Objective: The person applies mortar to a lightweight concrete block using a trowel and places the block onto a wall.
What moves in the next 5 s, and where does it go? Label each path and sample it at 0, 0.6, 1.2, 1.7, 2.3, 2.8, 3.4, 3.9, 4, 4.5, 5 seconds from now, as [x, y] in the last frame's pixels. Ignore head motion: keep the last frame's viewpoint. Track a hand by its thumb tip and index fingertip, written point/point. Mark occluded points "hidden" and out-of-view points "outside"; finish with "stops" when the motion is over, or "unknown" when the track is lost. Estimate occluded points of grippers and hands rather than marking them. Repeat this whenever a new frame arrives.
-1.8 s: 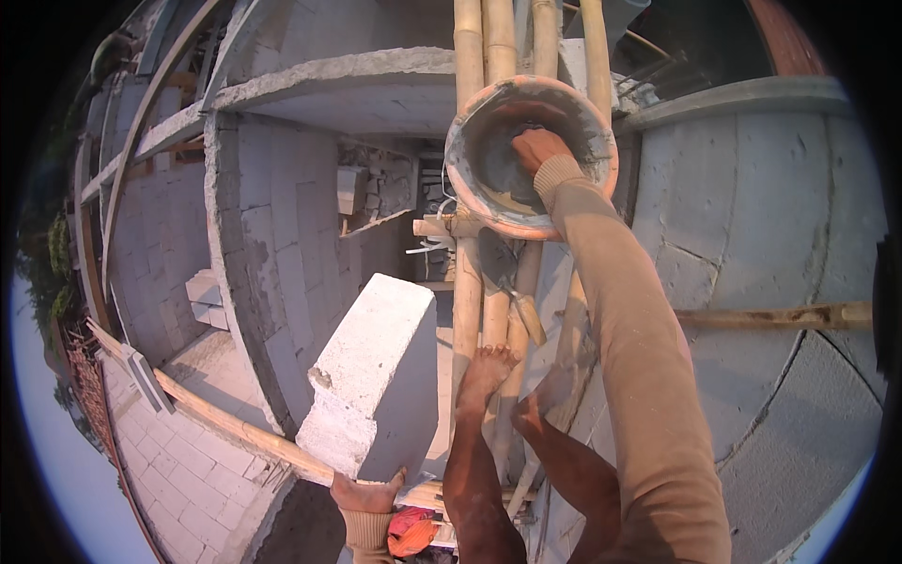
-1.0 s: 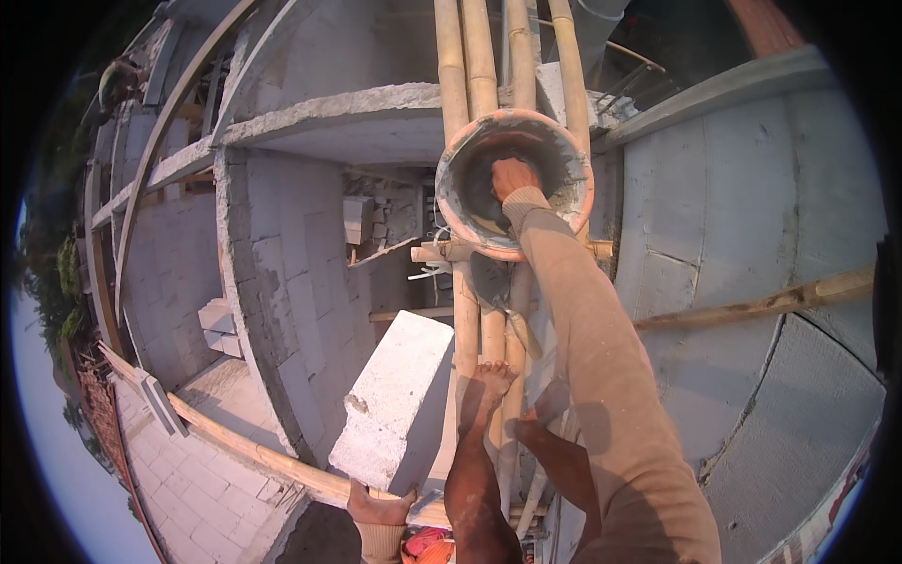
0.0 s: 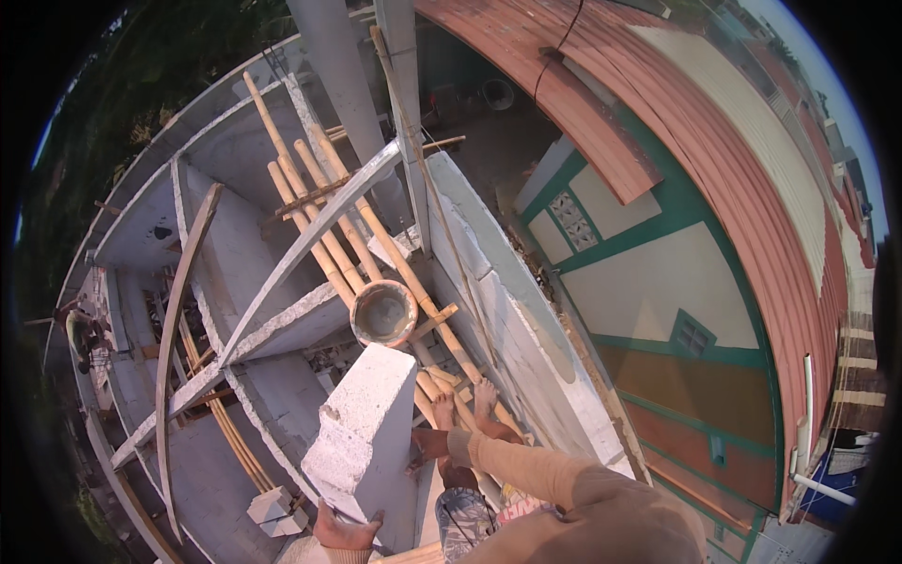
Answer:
white notched concrete block: [366, 444] [518, 380] [715, 253] [590, 233] [521, 222] [509, 217] [621, 227] [543, 406] [469, 432] [332, 461] [379, 432]
left hand: [378, 515]/[332, 491] [457, 414]/[387, 308] [653, 292]/[613, 286] [452, 308]/[454, 302] [470, 230]/[486, 245] [472, 224]/[485, 240] [433, 382]/[436, 362] [448, 438]/[483, 403] [406, 460]/[433, 435] [362, 498]/[332, 488] [394, 462]/[372, 462]
right hand: [415, 465]/[396, 428] [548, 469]/[543, 410] [770, 234]/[769, 222] [596, 217]/[627, 192] [525, 220]/[560, 188] [515, 219]/[552, 191] [653, 263]/[694, 212] [620, 533]/[661, 425] [559, 543]/[587, 442] [383, 452]/[373, 441] [425, 403]/[433, 387]

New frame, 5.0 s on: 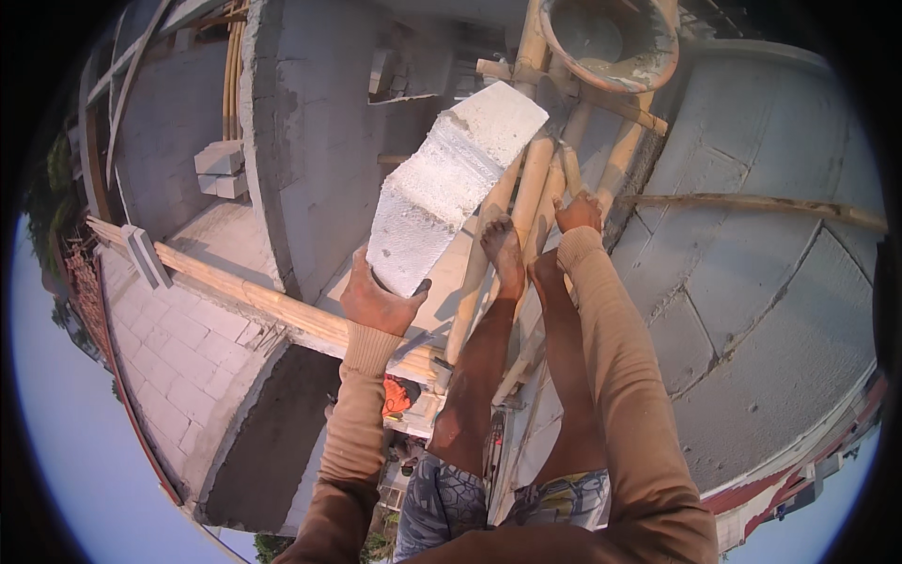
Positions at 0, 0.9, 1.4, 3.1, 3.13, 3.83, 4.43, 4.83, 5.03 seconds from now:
white notched concrete block: [451, 190] [268, 480] [265, 563] outside outside outside outside outside outside
wooden-handled trowel: [565, 152] outside hidden outside outside outside hidden hidden hidden
left hand: [426, 284]/[376, 244] [278, 502]/[231, 452] outside/[228, 538] outside/[303, 559] outside/[303, 559] outside outside outside outside

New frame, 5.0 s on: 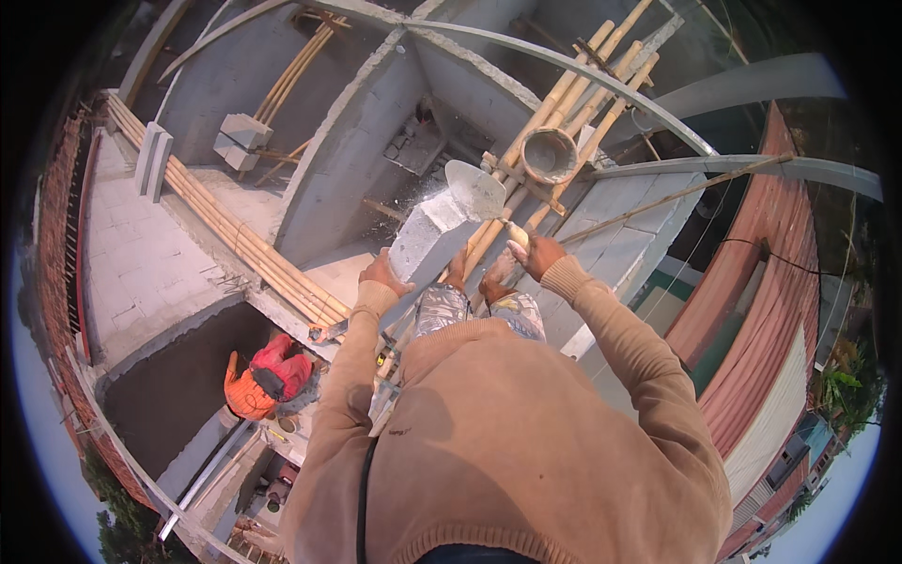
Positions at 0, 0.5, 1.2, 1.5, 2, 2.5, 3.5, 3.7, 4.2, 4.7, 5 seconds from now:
white notched concrete block: [430, 243] [438, 238] [449, 232] [458, 216] [462, 241] [474, 229] [473, 240] [478, 235] [462, 245] [482, 241] [482, 240]
wooden-handled trowel: [486, 202] [489, 199] [510, 205] [538, 175] [529, 219] [588, 178] [543, 232] [614, 212] [525, 249] [596, 211] [550, 215]
left hand: [412, 286]/[386, 251] [416, 279]/[395, 243] [422, 272]/[408, 232] [421, 264]/[409, 222] [424, 279]/[415, 236] [427, 273]/[418, 234] [434, 272]/[428, 225] [431, 271]/[427, 222] [427, 275]/[428, 232] [436, 275]/[433, 228] [439, 272]/[436, 225]
right hand: [520, 229]/[539, 225] [517, 234]/[524, 242] [526, 241]/[540, 244] [550, 227]/[562, 229] [549, 252]/[561, 259] [571, 243]/[581, 253] [552, 282]/[564, 282] [565, 275]/[580, 281] [530, 303]/[540, 307] [573, 275]/[581, 281] [559, 279]/[572, 273]

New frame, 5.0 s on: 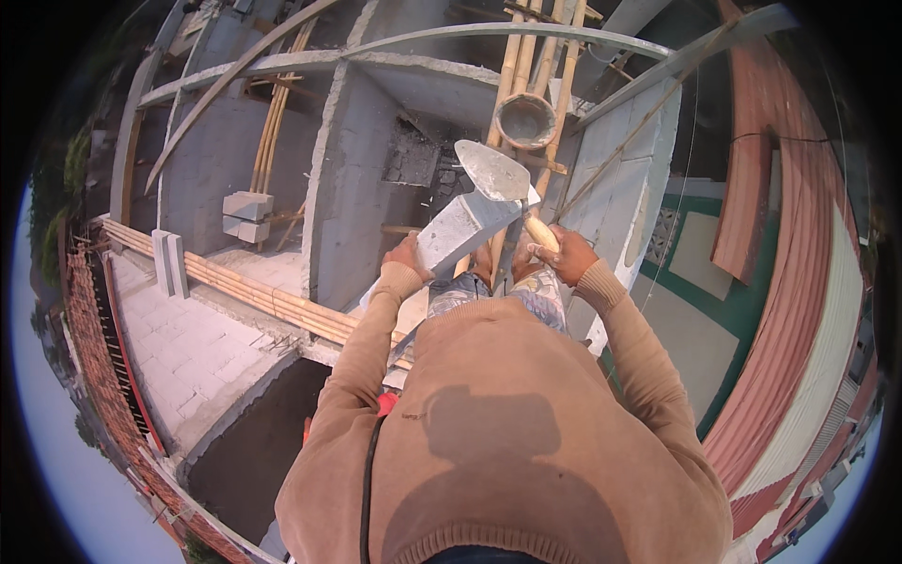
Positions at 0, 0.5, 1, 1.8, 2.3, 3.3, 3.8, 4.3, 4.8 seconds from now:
white notched concrete block: [462, 233] [461, 226] [441, 220] [386, 290] [397, 286] [413, 239] [445, 210] [449, 203] [475, 187]
wooden-handled trowel: [506, 186] [503, 165] [488, 186] [408, 219] [362, 204] [430, 150] [525, 180] [507, 195] [511, 195]
left hand: [432, 276]/[416, 234] [437, 266]/[419, 226] [426, 259]/[407, 223] [401, 330]/[367, 315] [416, 340]/[384, 327] [418, 300]/[388, 278] [442, 264]/[410, 245] [465, 236]/[451, 221] [480, 227]/[469, 214]
right hand: [536, 244]/[552, 233] [539, 241]/[556, 205] [530, 232]/[532, 196] [397, 264]/[400, 236] [376, 267]/[388, 239] [446, 223]/[463, 202] [534, 200]/[549, 200] [509, 203]/[520, 204] [514, 184]/[518, 185]

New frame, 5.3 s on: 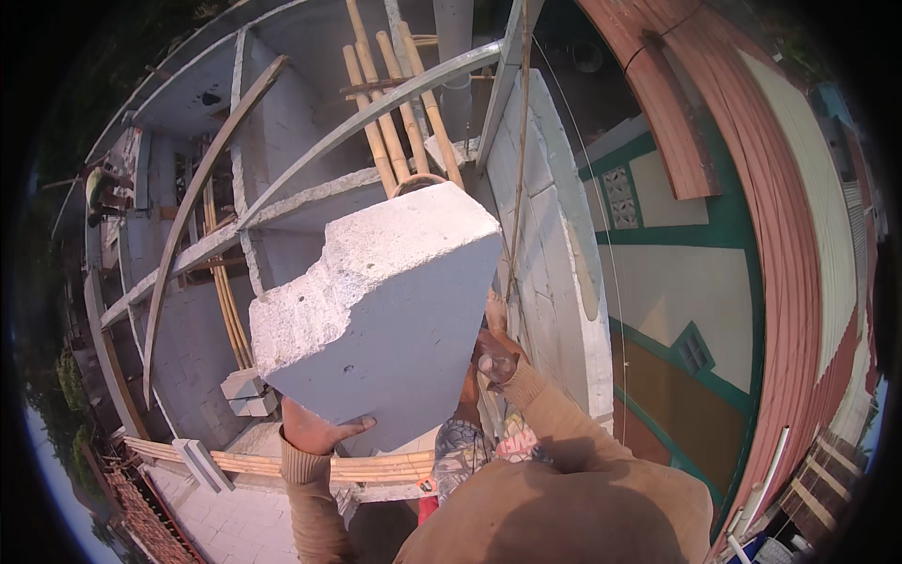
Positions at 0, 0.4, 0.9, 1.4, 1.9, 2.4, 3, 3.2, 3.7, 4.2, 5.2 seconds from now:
white notched concrete block: [383, 317] [524, 277] [732, 286] [690, 187] [639, 158] [627, 140] [622, 140] [623, 142] [622, 142] [623, 145] [707, 254]
left hand: [379, 420]/[337, 355] [447, 266]/[421, 215] [677, 234]/[644, 218] [339, 407]/[338, 414] [381, 467]/[378, 473] [381, 451]/[382, 462] [390, 438]/[384, 440] [392, 439]/[379, 438] [389, 436]/[380, 435] [391, 424]/[389, 426] [453, 364]/[443, 343]
right hand: [473, 355]/[440, 312] [562, 390]/[572, 311] [769, 330]/[802, 278] [713, 182]/[740, 143] [650, 152]/[666, 125] [631, 141]/[649, 115] [625, 142]/[651, 107] [625, 144]/[649, 109] [628, 149]/[650, 110] [627, 145]/[648, 116] [733, 313]/[794, 230]

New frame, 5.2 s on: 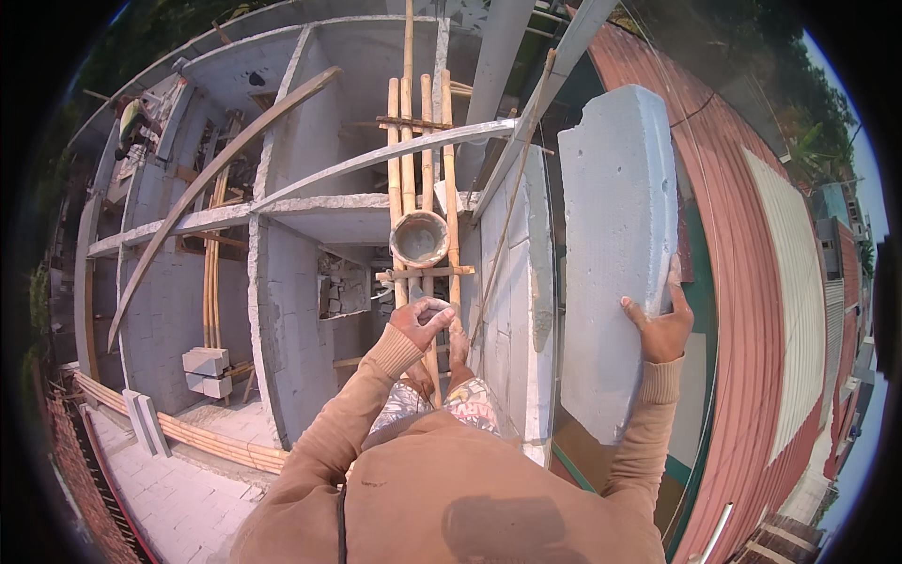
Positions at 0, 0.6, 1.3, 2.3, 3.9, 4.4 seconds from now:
white notched concrete block: [616, 261] [385, 325] [380, 334] [365, 337] [313, 331] [334, 327]
wooden-handled trowel: [429, 304] [429, 304] [429, 304] [426, 305] [315, 305] [327, 302]
left hand: [462, 307]/[454, 300] [319, 247]/[253, 288] [365, 336]/[344, 359] [377, 357]/[349, 357] [323, 344]/[302, 339] [344, 343]/[323, 340]
right hand: [633, 295]/[675, 249] [410, 365]/[405, 314] [401, 347]/[397, 335] [423, 317]/[429, 310] [313, 322]/[321, 305] [321, 304]/[325, 294]

